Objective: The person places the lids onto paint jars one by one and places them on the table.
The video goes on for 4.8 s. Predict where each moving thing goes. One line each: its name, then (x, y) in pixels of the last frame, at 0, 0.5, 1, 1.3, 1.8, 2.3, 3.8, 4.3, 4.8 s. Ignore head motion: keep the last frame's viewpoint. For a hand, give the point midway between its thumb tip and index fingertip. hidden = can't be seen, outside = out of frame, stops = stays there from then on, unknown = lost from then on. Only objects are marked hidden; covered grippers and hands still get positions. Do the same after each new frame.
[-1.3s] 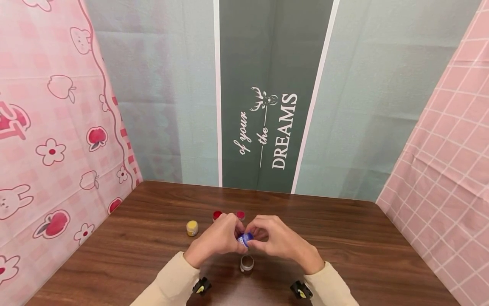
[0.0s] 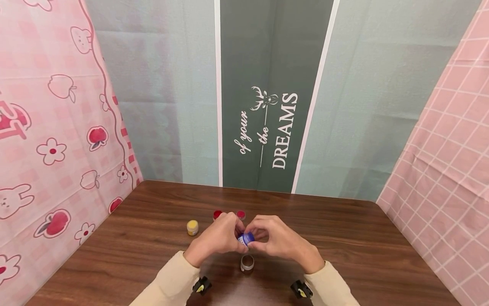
blue paint jar lid: (248, 237) (249, 237) (249, 239) (249, 237) (248, 236) (250, 236) (236, 233) (235, 236) (234, 239)
left hand: (251, 249) (251, 249) (251, 249) (251, 249) (251, 248) (251, 247) (239, 243) (239, 246) (234, 240)
right hand: (251, 245) (252, 245) (252, 247) (251, 246) (251, 245) (252, 245) (255, 233) stops

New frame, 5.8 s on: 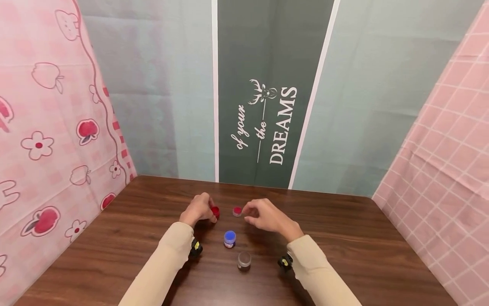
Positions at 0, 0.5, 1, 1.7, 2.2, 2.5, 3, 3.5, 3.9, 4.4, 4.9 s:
red paint jar: (215, 212) (217, 208) (227, 210) (229, 216) (240, 224) (242, 228) stops
red paint jar lid: (238, 211) (238, 212) (240, 216) (256, 211) (257, 218) (253, 223) (251, 226) stops
left hand: (218, 217) (222, 215) (231, 215) (235, 221) (246, 230) (249, 234) (250, 236) stops
right hand: (249, 219) (238, 219) (240, 223) (255, 216) (258, 224) (254, 230) (251, 231) (251, 234) (251, 234) (251, 233) (253, 230)

